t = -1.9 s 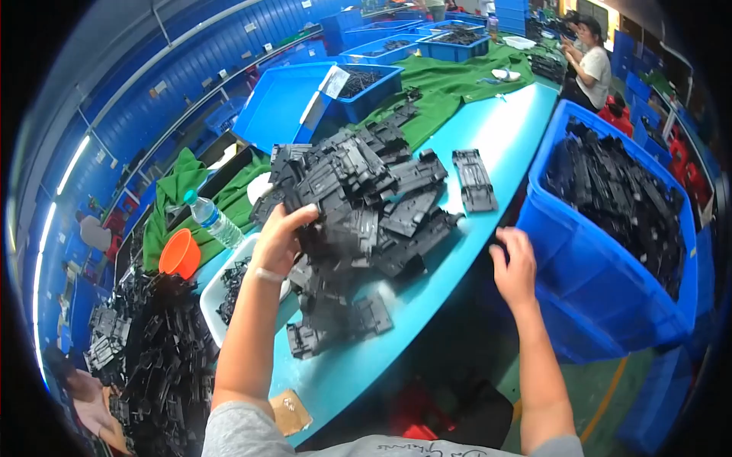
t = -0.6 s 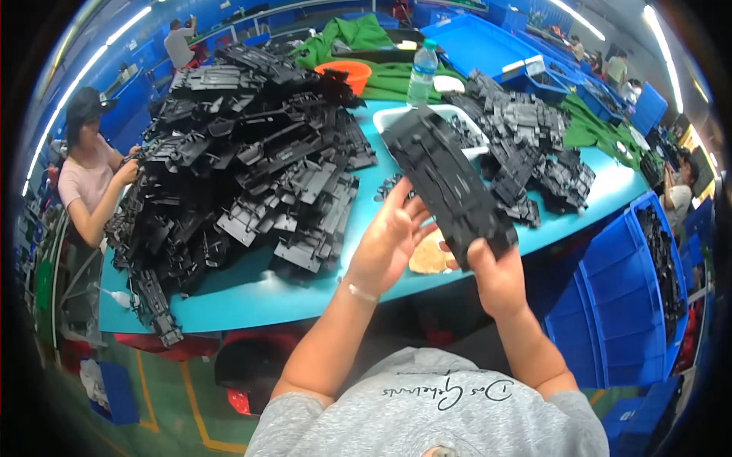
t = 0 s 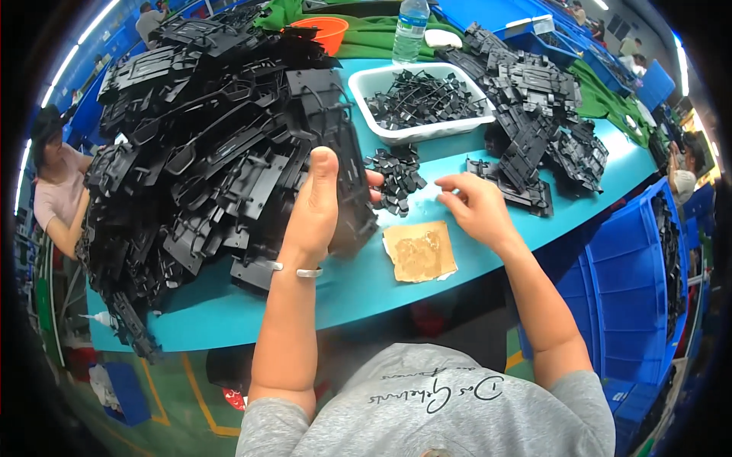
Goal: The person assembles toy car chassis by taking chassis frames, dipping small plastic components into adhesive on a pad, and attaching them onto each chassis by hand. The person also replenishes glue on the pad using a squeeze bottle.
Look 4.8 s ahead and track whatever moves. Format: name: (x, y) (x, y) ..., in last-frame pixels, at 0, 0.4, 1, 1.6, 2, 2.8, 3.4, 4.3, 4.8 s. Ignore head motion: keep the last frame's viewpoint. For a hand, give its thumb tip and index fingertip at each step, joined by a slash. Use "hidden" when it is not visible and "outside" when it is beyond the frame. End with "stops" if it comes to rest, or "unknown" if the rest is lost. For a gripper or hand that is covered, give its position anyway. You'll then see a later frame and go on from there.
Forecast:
black toy car chassis: (332, 160) (339, 178) (344, 188) (352, 186) (372, 188) (400, 231) (356, 183) (364, 177) (383, 177)
small black plastic component: hidden (439, 198) (438, 234) (435, 236) (466, 177) (463, 176) (461, 175) (442, 231) (410, 252)
left hand: (317, 143)/(371, 171) (314, 159)/(378, 154) (325, 163)/(376, 165) (310, 163)/(380, 161) (333, 160)/(406, 169) (440, 226)/(407, 160) (347, 192)/(371, 150) (335, 163)/(396, 164) (363, 169)/(412, 173)
right hand: (443, 196)/(440, 184) (440, 197)/(445, 196) (447, 234)/(445, 232) (444, 235)/(444, 232) (473, 171)/(473, 173) (443, 112)/(436, 123) (467, 173)/(465, 178) (455, 231)/(453, 226) (417, 254)/(413, 241)

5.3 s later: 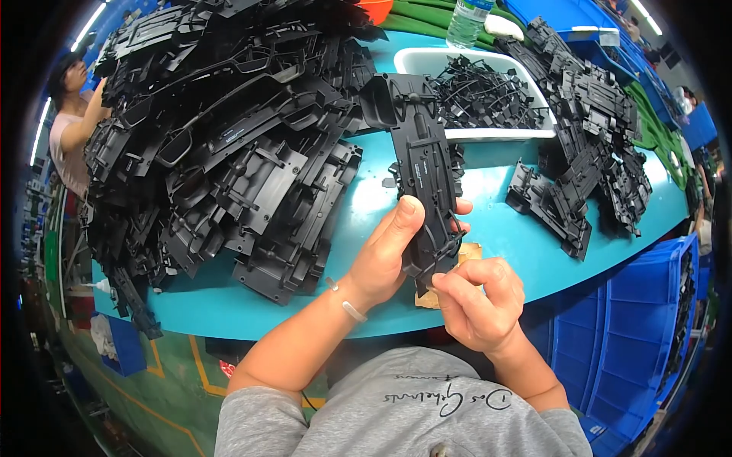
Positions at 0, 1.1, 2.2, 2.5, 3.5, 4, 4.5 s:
black toy car chassis: (421, 177) (424, 178) (398, 156) (381, 153) (398, 158) stops
small black plastic component: hidden hidden hidden (453, 190) (472, 252) stops
left hand: (403, 191)/(455, 189) (408, 197)/(454, 195) (390, 182)/(437, 175) (372, 177)/(428, 169) (373, 178)/(432, 173) (380, 179)/(437, 178) (387, 181)/(439, 179)
right hand: (443, 284)/(439, 275) (444, 284)/(438, 279) (485, 210)/(486, 198) (458, 201)/(459, 187) (482, 253)/(480, 245) (474, 258)/(478, 255) (481, 270)/(477, 260)

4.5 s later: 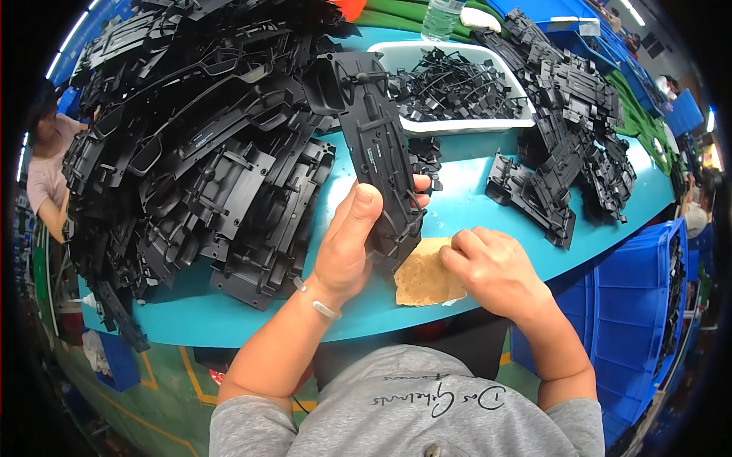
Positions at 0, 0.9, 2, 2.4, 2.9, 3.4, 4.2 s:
black toy car chassis: (373, 157) (377, 163) (378, 166) (385, 168) (389, 165) (181, 129) hidden
small black plastic component: (451, 251) (462, 249) (432, 248) (431, 248) (435, 245) hidden hidden
left hand: (358, 179)/(415, 174) (358, 180)/(420, 180) (343, 217)/(431, 187) (351, 231)/(432, 193) (350, 218)/(436, 189) (201, 201)/(261, 130) (47, 193)/(57, 174)
right hand: (463, 265)/(458, 254) (470, 246)/(471, 249) (449, 256)/(447, 250) (444, 258)/(444, 251) (447, 252)/(451, 248) (516, 262)/(516, 259) (522, 212)/(532, 195)

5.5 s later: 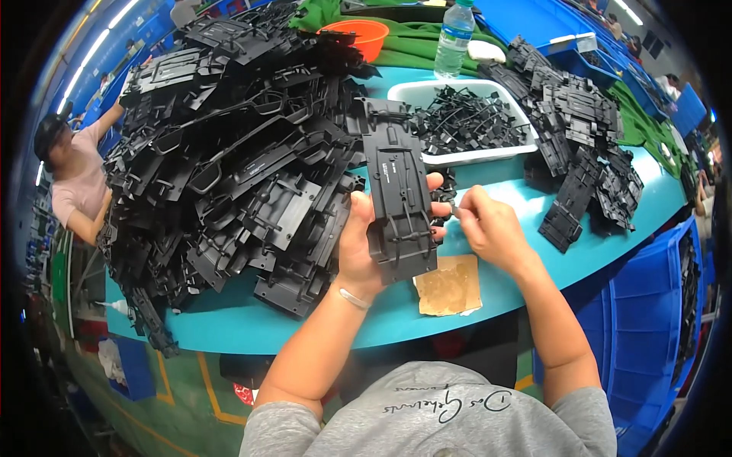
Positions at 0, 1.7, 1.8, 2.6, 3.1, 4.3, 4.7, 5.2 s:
black toy car chassis: (397, 190) (408, 193) (407, 194) (409, 192) (416, 191) (410, 185) (394, 180) (398, 184)
small black plastic component: (454, 209) (472, 262) (474, 261) (481, 259) (428, 278) hidden hidden hidden
small black plastic component: hidden hidden hidden hidden hidden hidden (443, 217) (470, 236)
left hand: (351, 188)/(426, 173) (370, 189)/(433, 180) (370, 189)/(433, 180) (374, 187)/(425, 175) (403, 208)/(430, 179) (387, 204)/(419, 169) (346, 189)/(411, 169) (360, 189)/(410, 169)
right hand: (462, 212)/(465, 211) (479, 262)/(480, 260) (479, 261)/(480, 260) (484, 255)/(485, 252) (433, 279)/(437, 271) (447, 261)/(446, 245) (453, 216)/(451, 204) (474, 229)/(469, 227)

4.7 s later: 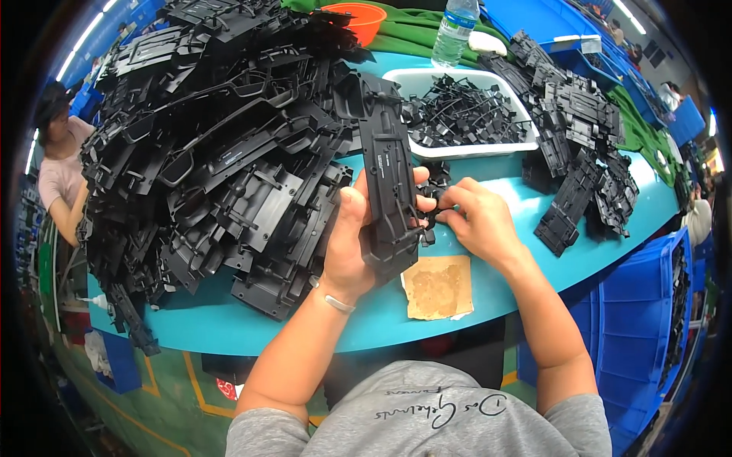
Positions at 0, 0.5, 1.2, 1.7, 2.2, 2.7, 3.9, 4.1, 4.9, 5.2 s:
black toy car chassis: (387, 174) (391, 179) (396, 180) (399, 178) (401, 181) (404, 185) (412, 184) (407, 178) hidden hidden
black toy car chassis: (568, 205) (568, 205) (568, 205) (568, 205) (568, 205) (568, 205) (568, 205) (568, 205) (571, 201) (584, 211)
small black plastic component: (436, 214) (464, 236) (449, 274) (469, 264) (483, 256) (472, 270) (433, 266) hidden hidden hidden
left hand: (332, 183)/(406, 162) (349, 184)/(405, 162) (361, 186)/(410, 160) (364, 188)/(415, 163) (368, 190)/(416, 169) (367, 192)/(422, 170) (382, 211)/(432, 178) (381, 213)/(426, 173) (73, 102)/(84, 103) (54, 130)/(64, 134)
right hand: (446, 214)/(444, 201) (470, 229)/(464, 227) (463, 274)/(457, 268) (477, 262)/(475, 262) (488, 250)/(485, 257) (477, 267)/(475, 265) (446, 271)/(445, 265) (463, 259)/(465, 247) (548, 230)/(555, 212) (550, 243)/(561, 228)

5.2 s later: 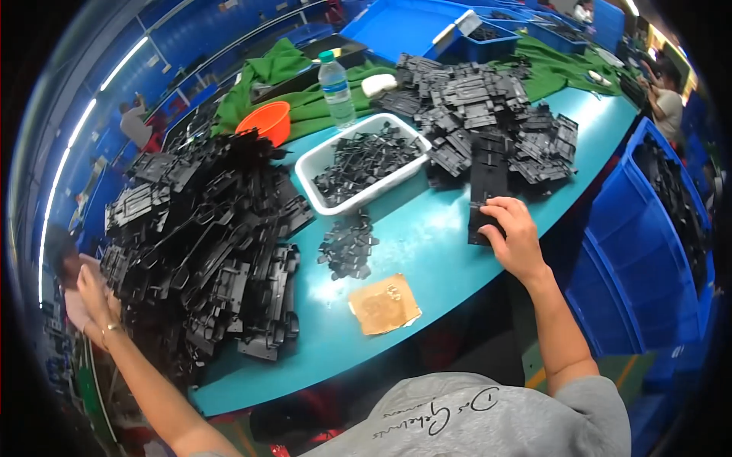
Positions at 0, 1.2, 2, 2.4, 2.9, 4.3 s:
black toy car chassis: (488, 186) (310, 259) (315, 263) (311, 259) stops
small black plastic component: hidden hidden hidden (403, 292) (400, 288) (408, 277)
left hand: (81, 265)/(91, 268) (339, 280)/(347, 225) (311, 250)/(355, 241) (289, 251)/(350, 244) (302, 248)/(347, 239) (306, 246)/(352, 241)
right hand: (485, 228)/(486, 210) (401, 292)/(383, 277) (399, 243)/(395, 240) (411, 288)/(409, 285) (409, 285)/(407, 281) (413, 273)/(413, 274)

